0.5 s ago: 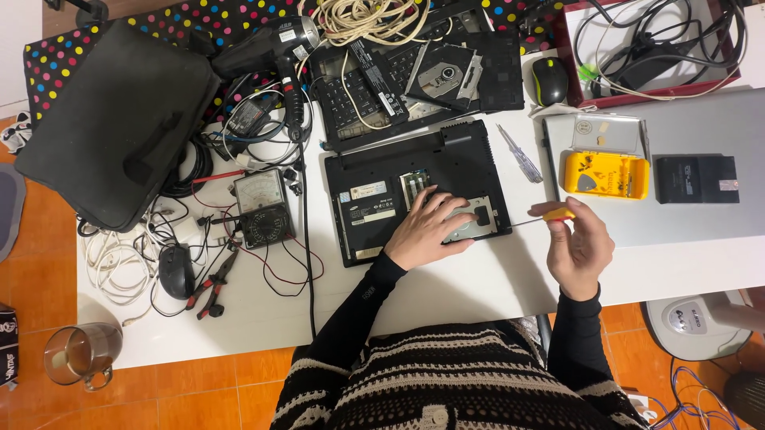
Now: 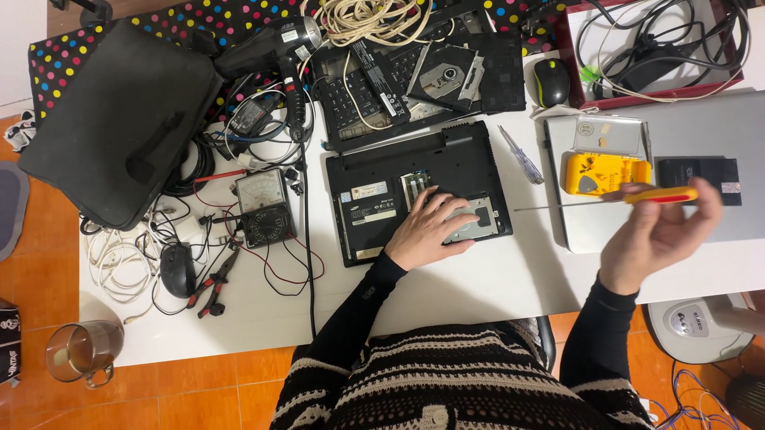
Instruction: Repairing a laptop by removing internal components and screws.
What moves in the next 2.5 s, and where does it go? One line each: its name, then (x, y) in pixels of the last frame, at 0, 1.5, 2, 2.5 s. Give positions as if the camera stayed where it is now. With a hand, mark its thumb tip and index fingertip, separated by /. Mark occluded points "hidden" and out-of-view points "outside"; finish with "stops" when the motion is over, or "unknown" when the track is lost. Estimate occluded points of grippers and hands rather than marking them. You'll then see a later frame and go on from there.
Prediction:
yellow-handled screwdriver: (624, 199) (717, 155) (714, 181) (723, 176)
left hand: (472, 246)/(473, 220) (485, 239)/(491, 207) (489, 232)/(496, 203) (488, 232)/(495, 203)
right hand: (644, 199)/(683, 187) outside/(744, 150) outside outside

